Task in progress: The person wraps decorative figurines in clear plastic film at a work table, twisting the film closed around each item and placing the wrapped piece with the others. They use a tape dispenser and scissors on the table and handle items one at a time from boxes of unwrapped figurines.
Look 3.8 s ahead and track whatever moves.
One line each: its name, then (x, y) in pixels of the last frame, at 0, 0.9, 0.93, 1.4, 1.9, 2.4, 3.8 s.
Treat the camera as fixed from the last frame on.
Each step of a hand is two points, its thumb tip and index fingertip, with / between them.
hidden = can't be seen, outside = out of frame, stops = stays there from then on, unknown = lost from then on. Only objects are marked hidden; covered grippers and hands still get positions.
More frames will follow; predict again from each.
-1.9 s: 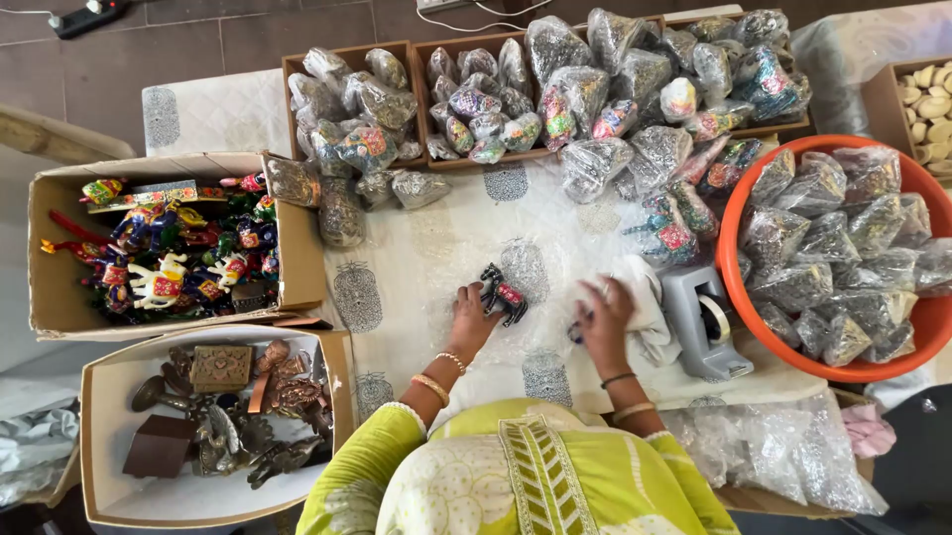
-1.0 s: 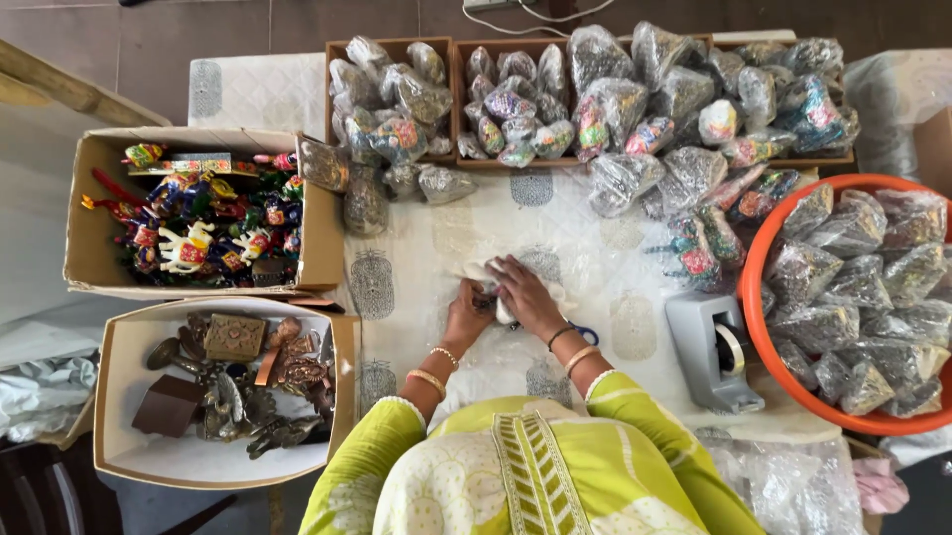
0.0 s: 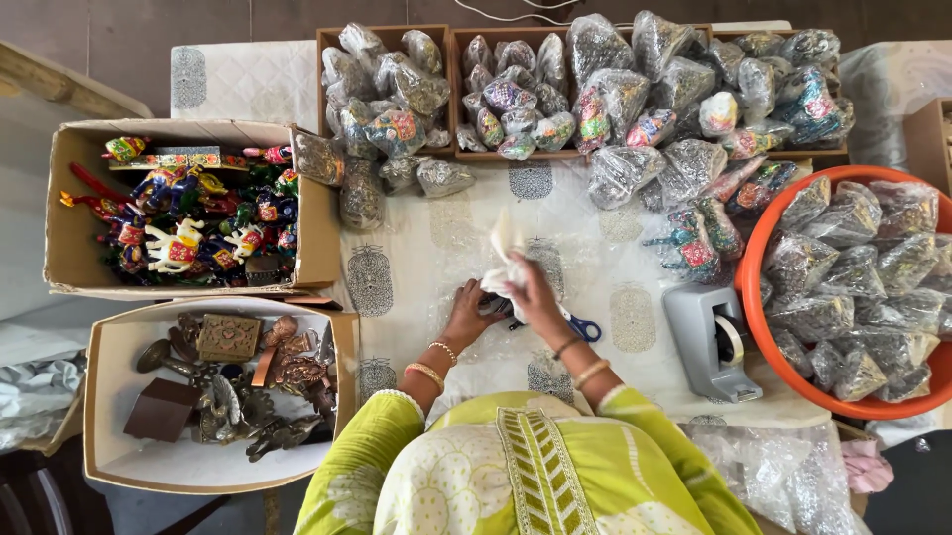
black horse figurine with red saddle: (498, 302) (497, 301) (497, 302) (510, 296) (507, 291) (498, 279) (508, 285)
white cloth: (504, 265) (495, 288) (495, 289) (643, 278) stops
blue-handled scissors: (579, 327) (579, 327) (579, 327) (579, 327) (613, 342) (626, 333) (626, 333)
clear bubble wrap sheet: (498, 327) (498, 327) (498, 327) (498, 327) (498, 327) (498, 327) (501, 303)
left hand: (501, 317)/(494, 283) (498, 316)/(492, 288) (499, 316)/(491, 286) (501, 312)/(492, 277) (497, 302)/(479, 279) (499, 296)/(478, 278) (493, 264)/(491, 258)
right hand: (510, 279)/(511, 257) (519, 316)/(509, 287) (523, 313)/(512, 287) (616, 313)/(631, 292) (607, 347)/(618, 330) (531, 337)/(532, 303) (516, 305)/(514, 269)

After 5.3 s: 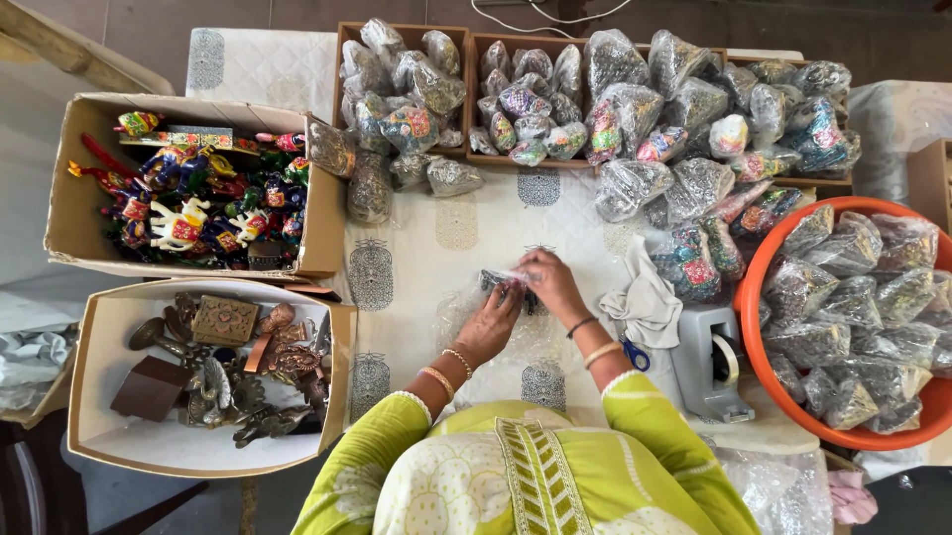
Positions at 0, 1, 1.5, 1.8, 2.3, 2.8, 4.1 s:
left hand: (505, 320)/(517, 290) (494, 314)/(513, 288) (494, 317)/(516, 295) (495, 317)/(515, 296) (498, 325)/(505, 299) (496, 323)/(508, 296) (457, 308)/(467, 293)
right hand: (519, 280)/(514, 272) (524, 313)/(518, 293) (548, 306)/(556, 273) (529, 305)/(529, 296) (520, 321)/(520, 299) (526, 319)/(523, 303) (511, 314)/(495, 295)

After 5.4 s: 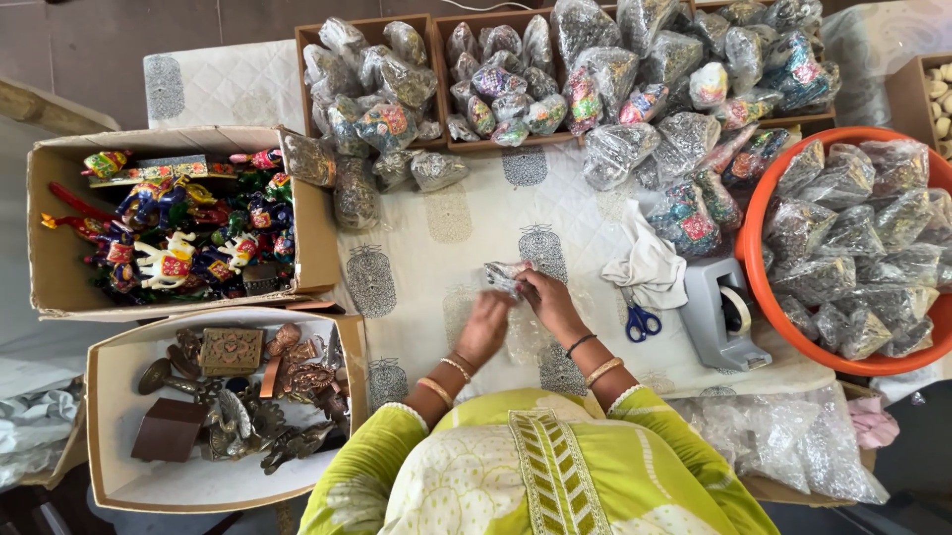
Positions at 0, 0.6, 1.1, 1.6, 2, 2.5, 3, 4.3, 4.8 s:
left hand: (504, 313)/(516, 303) (503, 291)/(510, 283) (505, 290)/(509, 264) (502, 295)/(507, 267) (514, 293)/(511, 268) (514, 288)/(513, 267) (516, 290)/(530, 269) (520, 294)/(524, 280) (517, 291)/(522, 284)
right hand: (518, 286)/(517, 278) (511, 297)/(517, 282) (515, 286)/(517, 279) (516, 289)/(519, 281) (515, 290)/(524, 270) (538, 290)/(541, 276) (536, 308)/(536, 285) (534, 302)/(541, 286) (532, 315)/(522, 296)

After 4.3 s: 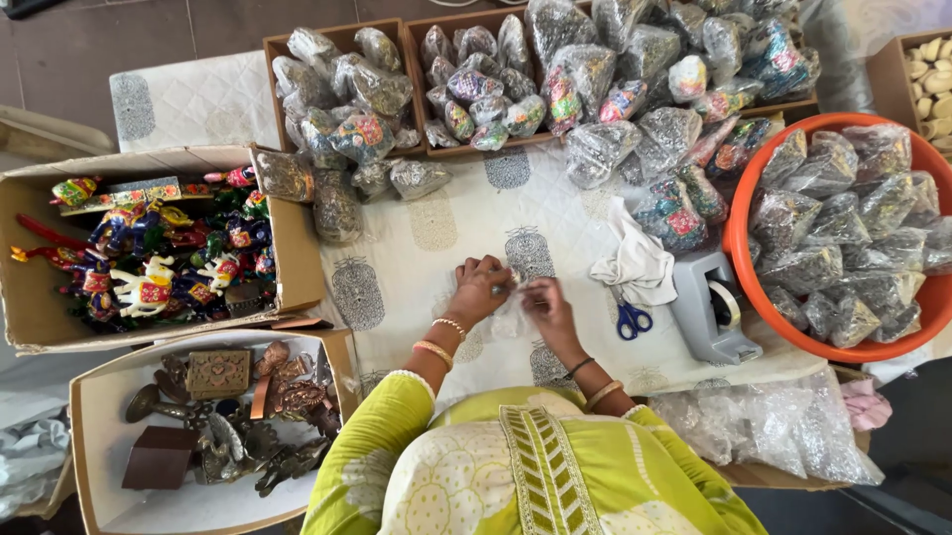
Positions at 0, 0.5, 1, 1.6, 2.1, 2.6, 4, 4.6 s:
clear bubble wrap sheet: (512, 299) (511, 286) (510, 282) (513, 286) (509, 283) (514, 286) (524, 278) (515, 285)
left hand: (509, 295)/(512, 280) (506, 292)/(510, 284) (505, 313)/(509, 277) (505, 293)/(507, 264) (506, 299)/(506, 266) (509, 294)/(513, 279) (515, 294)/(511, 269) (492, 325)/(506, 290)
right hand: (523, 302)/(529, 285) (522, 315)/(510, 297) (510, 289)/(522, 261) (519, 299)/(525, 273) (512, 296)/(523, 273) (520, 297)/(524, 278) (518, 290)/(529, 266) (522, 285)/(527, 268)

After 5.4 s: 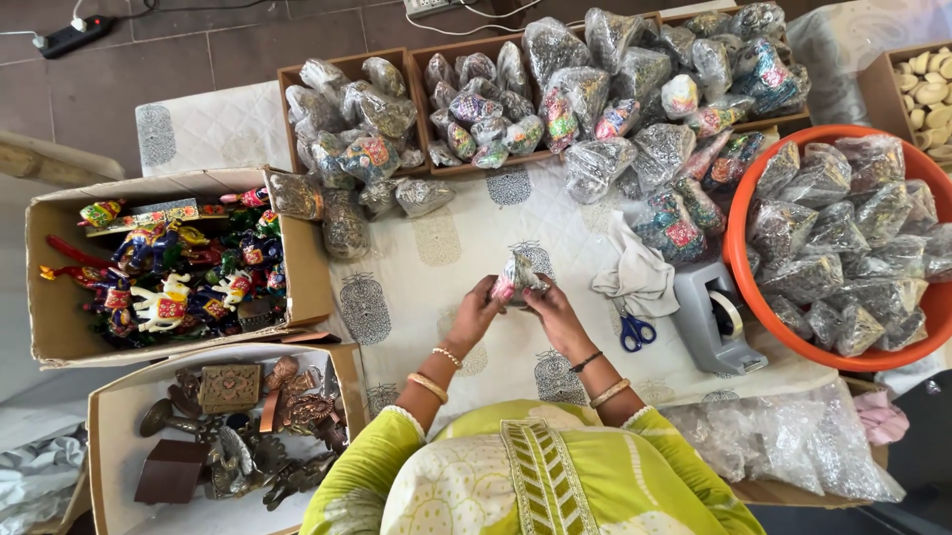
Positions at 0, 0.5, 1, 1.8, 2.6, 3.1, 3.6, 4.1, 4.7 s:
black horse figurine with red saddle: (516, 282) (529, 288) (507, 286) (473, 290) (386, 265) (514, 299) (585, 279) (595, 257) (623, 281)
clear bubble wrap sheet: (516, 282) (529, 288) (507, 286) (473, 290) (386, 265) (514, 299) (585, 279) (595, 257) (623, 281)
left hand: (511, 297)/(506, 285) (529, 306)/(519, 293) (500, 295)/(497, 283) (474, 302)/(467, 293) (391, 281)/(377, 267) (507, 311)/(510, 287) (574, 289)/(584, 269) (590, 270)/(589, 247) (610, 294)/(616, 261)
right hand: (529, 290)/(525, 276) (564, 273)/(538, 276) (543, 272)/(517, 278) (542, 293)/(541, 287) (551, 317)/(549, 298) (554, 327)/(556, 307) (627, 295)/(642, 272) (629, 285)/(645, 261) (625, 297)/(631, 272)

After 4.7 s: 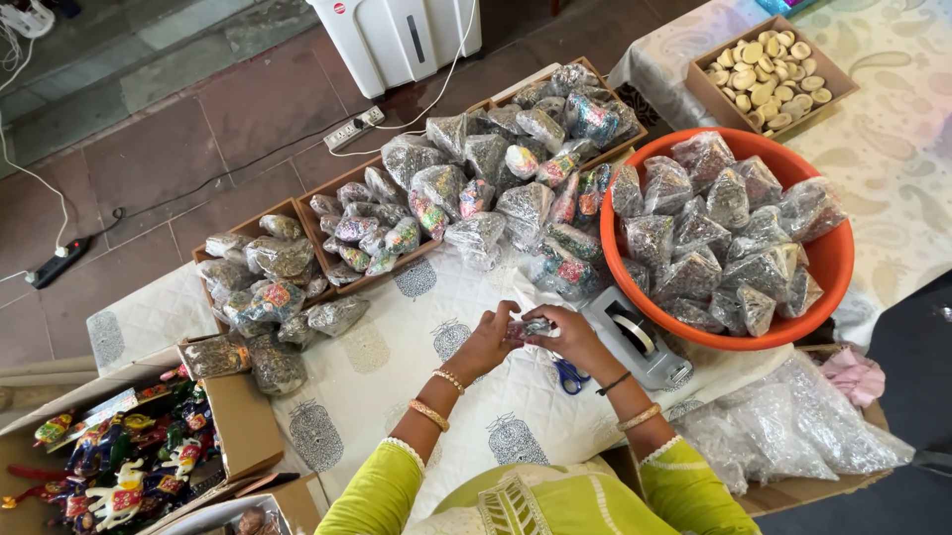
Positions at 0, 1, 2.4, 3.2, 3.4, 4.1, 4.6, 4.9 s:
black horse figurine with red saddle: (527, 327) (587, 210) (591, 193) stops
clear bubble wrap sheet: (527, 327) (587, 210) (591, 193) stops
clear bubble wrap sheet: hidden hidden hidden (669, 432) (669, 432) (685, 444) (667, 436) (626, 422)
left hand: (520, 342)/(516, 311) (455, 401)/(452, 377) (455, 400)/(452, 375) (445, 424)/(445, 396) (444, 428)/(445, 400) (443, 431)/(444, 407) (590, 438)/(600, 410) (595, 420)/(611, 397)
right hand: (525, 342)/(527, 317) (594, 213)/(600, 198) (553, 341)/(555, 334) (668, 437)/(672, 430) (657, 466)/(663, 450) (720, 433)/(712, 432) (701, 423)/(702, 427) (667, 416)/(653, 409)

